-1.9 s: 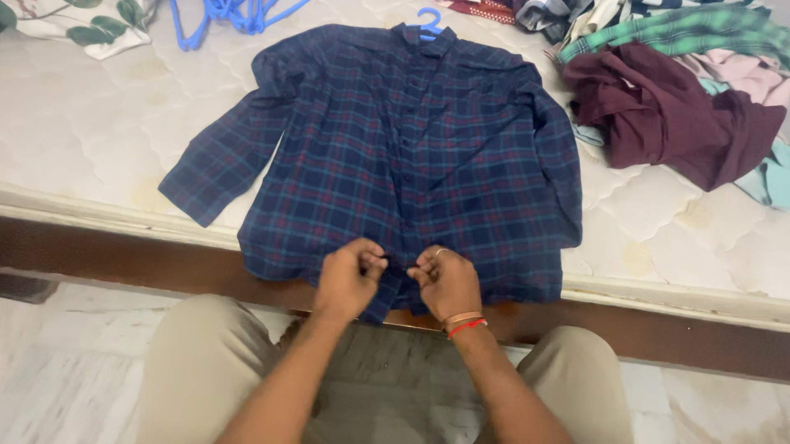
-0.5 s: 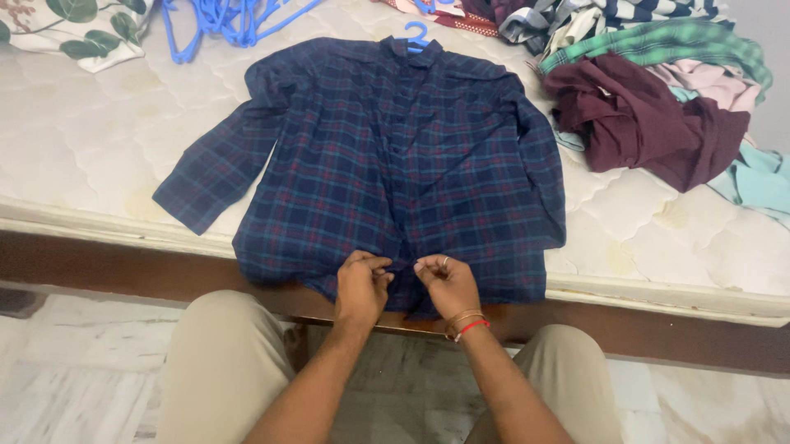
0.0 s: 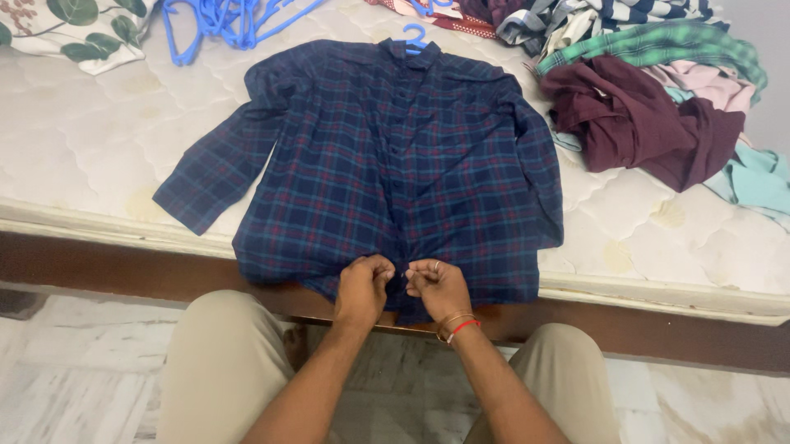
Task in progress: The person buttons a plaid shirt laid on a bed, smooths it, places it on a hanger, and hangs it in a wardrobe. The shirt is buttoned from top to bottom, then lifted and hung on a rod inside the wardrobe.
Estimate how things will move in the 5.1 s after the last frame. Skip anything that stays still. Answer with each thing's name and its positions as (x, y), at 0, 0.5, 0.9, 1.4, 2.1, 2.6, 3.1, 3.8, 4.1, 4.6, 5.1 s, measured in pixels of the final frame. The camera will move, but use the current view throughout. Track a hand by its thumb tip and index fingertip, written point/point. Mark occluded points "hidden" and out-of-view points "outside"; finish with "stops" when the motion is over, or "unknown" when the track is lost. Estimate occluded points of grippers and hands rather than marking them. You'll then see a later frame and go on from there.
navy plaid shirt: (395, 175) (394, 174) (396, 173) (395, 173) (394, 174) (392, 177) (392, 178) (388, 179) (388, 179) (394, 170) (396, 216)
left hand: (388, 273)/(390, 273) (388, 275)/(384, 265) (389, 275)/(383, 270) (392, 272)/(387, 271) (399, 274)/(385, 267) (392, 279)/(382, 273) (389, 277)/(377, 283) (382, 258)/(364, 264) (300, 230)/(275, 217) (266, 236)/(268, 222) (271, 293)/(259, 274)
right hand: (410, 272)/(409, 267) (406, 274)/(405, 268) (408, 275)/(407, 269) (406, 275)/(405, 268) (398, 283)/(400, 275) (393, 289)/(396, 279) (394, 281)/(394, 275) (421, 266)/(422, 263) (480, 254)/(495, 241) (507, 259)/(513, 238) (504, 332)/(506, 319)

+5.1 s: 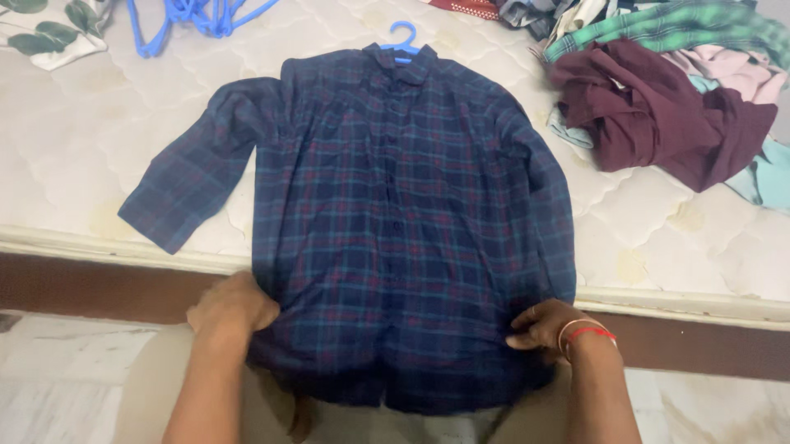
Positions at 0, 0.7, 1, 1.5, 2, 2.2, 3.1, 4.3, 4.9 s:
navy plaid shirt: (393, 222) (403, 183) (407, 177) (410, 169) (409, 167) (409, 167) (409, 167) (418, 153) (418, 148)
blue plastic hanger: (401, 48) (407, 32) (407, 32) (407, 32) (407, 32) (407, 32) (407, 32) (429, 34) (426, 38)
left hand: (261, 311)/(249, 291) (412, 194)/(401, 161) (327, 151)/(298, 127) (399, 127)/(390, 99) (389, 57)/(364, 27) (372, 32)/(345, 5) outside outside outside
right hand: (511, 342)/(512, 327) (416, 195)/(427, 167) (459, 155)/(482, 131) (425, 121)/(438, 95) (432, 64)/(438, 45) (451, 37)/(461, 19) (441, 5)/outside outside outside

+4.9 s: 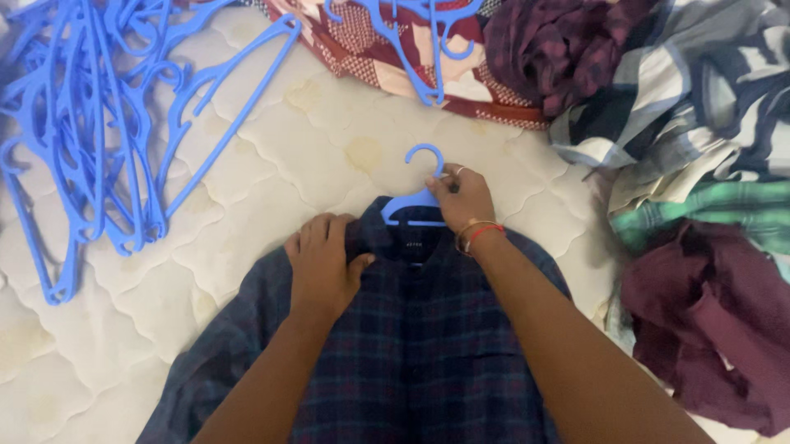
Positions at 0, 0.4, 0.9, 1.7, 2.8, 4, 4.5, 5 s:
navy plaid shirt: (407, 352) (398, 346) (395, 331) (325, 294) hidden hidden hidden hidden
blue plastic hanger: (420, 197) (413, 187) (401, 166) outside hidden hidden hidden hidden
left hand: (372, 253)/(353, 218) (357, 215)/(349, 208) (313, 200)/(299, 194) unknown
right hand: (428, 183)/(438, 172) (426, 169)/(434, 153) (441, 200)/(484, 216) outside/(610, 75) unknown

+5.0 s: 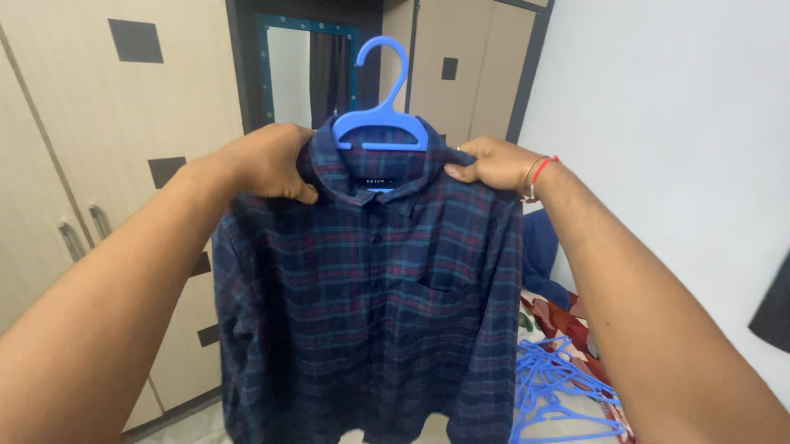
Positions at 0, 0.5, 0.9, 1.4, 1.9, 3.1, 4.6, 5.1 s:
navy plaid shirt: (370, 302) (314, 304) (268, 307) (191, 301) (143, 310) (100, 275) (159, 251) (161, 250)
blue plastic hanger: (381, 117) (324, 132) (274, 149) (208, 144) (129, 138) (82, 132) (177, 136) (180, 142)
plain light wood wardrobe door: (31, 210) (31, 210) (31, 210) (31, 210) (31, 210) (31, 210) (31, 210) outside
left hand: (311, 199)/(317, 153) (251, 221)/(264, 186) (197, 234)/(204, 201) (105, 217)/(77, 182) (13, 237)/outside outside (30, 210)/(24, 196) (28, 262)/(22, 249)
right hand: (445, 172)/(442, 175) (386, 181)/(381, 179) (343, 201)/(359, 201) (279, 191)/(292, 191) (216, 183)/(230, 186) (154, 173)/(162, 181) (208, 173)/(223, 181) (206, 177)/(220, 185)

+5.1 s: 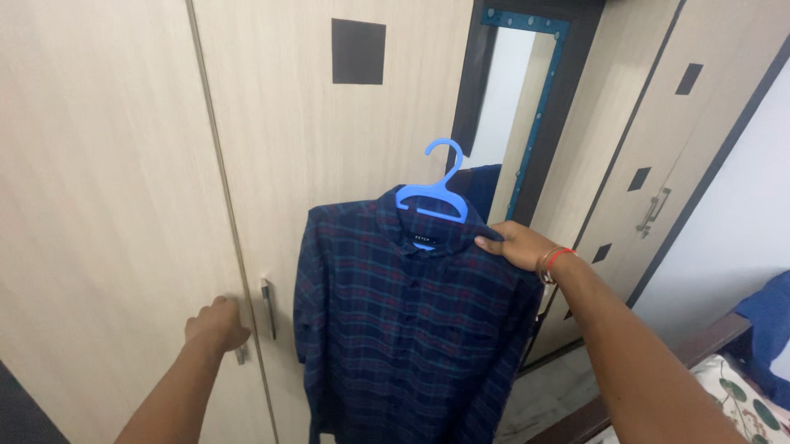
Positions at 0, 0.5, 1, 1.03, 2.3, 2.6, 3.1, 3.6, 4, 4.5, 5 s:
navy plaid shirt: (411, 335) (403, 328) (403, 337) (403, 338) (387, 383) (388, 398) (390, 430) outside outside outside outside
blue plastic hanger: (434, 191) (423, 188) (415, 195) (414, 195) (347, 209) (329, 225) (308, 253) (266, 274) (239, 276) (199, 294) (211, 283)
plain light wood wardrobe door: (117, 222) (142, 210) (169, 225) (171, 228) (217, 356) (202, 386) outside outside outside outside outside
left hand: (244, 332)/(234, 312) (237, 337)/(235, 321) (266, 338)/(229, 348) (267, 337)/(227, 352) (252, 443)/outside outside outside outside outside outside outside
right hand: (476, 240)/(477, 248) (465, 235)/(465, 242) (461, 239)/(461, 246) (461, 239)/(461, 246) (411, 248)/(406, 252) (400, 257)/(392, 263) (388, 279)/(374, 282) (358, 296)/(344, 298) (337, 295)/(323, 296) (308, 305)/(296, 308) (306, 298)/(294, 301)

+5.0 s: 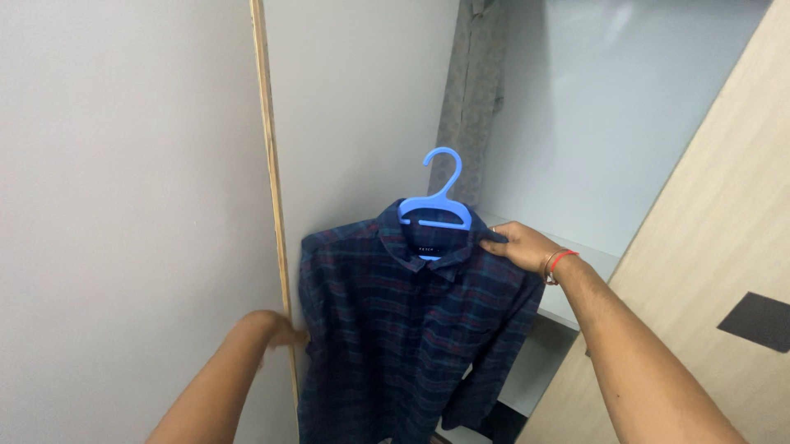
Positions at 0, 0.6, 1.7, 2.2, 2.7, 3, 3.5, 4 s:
navy plaid shirt: (407, 339) (423, 325) (425, 287) (437, 264) (457, 256) (461, 254) (463, 253) (474, 274)
blue plastic hanger: (437, 202) (450, 203) (465, 197) (471, 198) (485, 203) (498, 206) (500, 207) (524, 235)
plain light wood wardrobe door: (348, 191) (329, 146) (329, 146) (329, 146) (329, 146) (329, 146) (329, 146) hidden
light wood wardrobe door with dark squares: (716, 277) (716, 277) (716, 277) (715, 247) (724, 250) (721, 260) (702, 258) (751, 352)
left hand: (309, 346)/(290, 345) (441, 261)/(425, 262) (423, 214)/(409, 205) (435, 214)/(423, 201) (451, 211)/(445, 198) (462, 212)/(460, 195) (466, 213)/(464, 198) (492, 233)/(494, 221)
right hand: (479, 245)/(475, 246) (488, 244)/(486, 244) (541, 262)/(545, 266) (543, 275)/(536, 282) (550, 270)/(539, 276) (550, 274)/(540, 280) (542, 273)/(537, 281) (609, 380)/(599, 384)

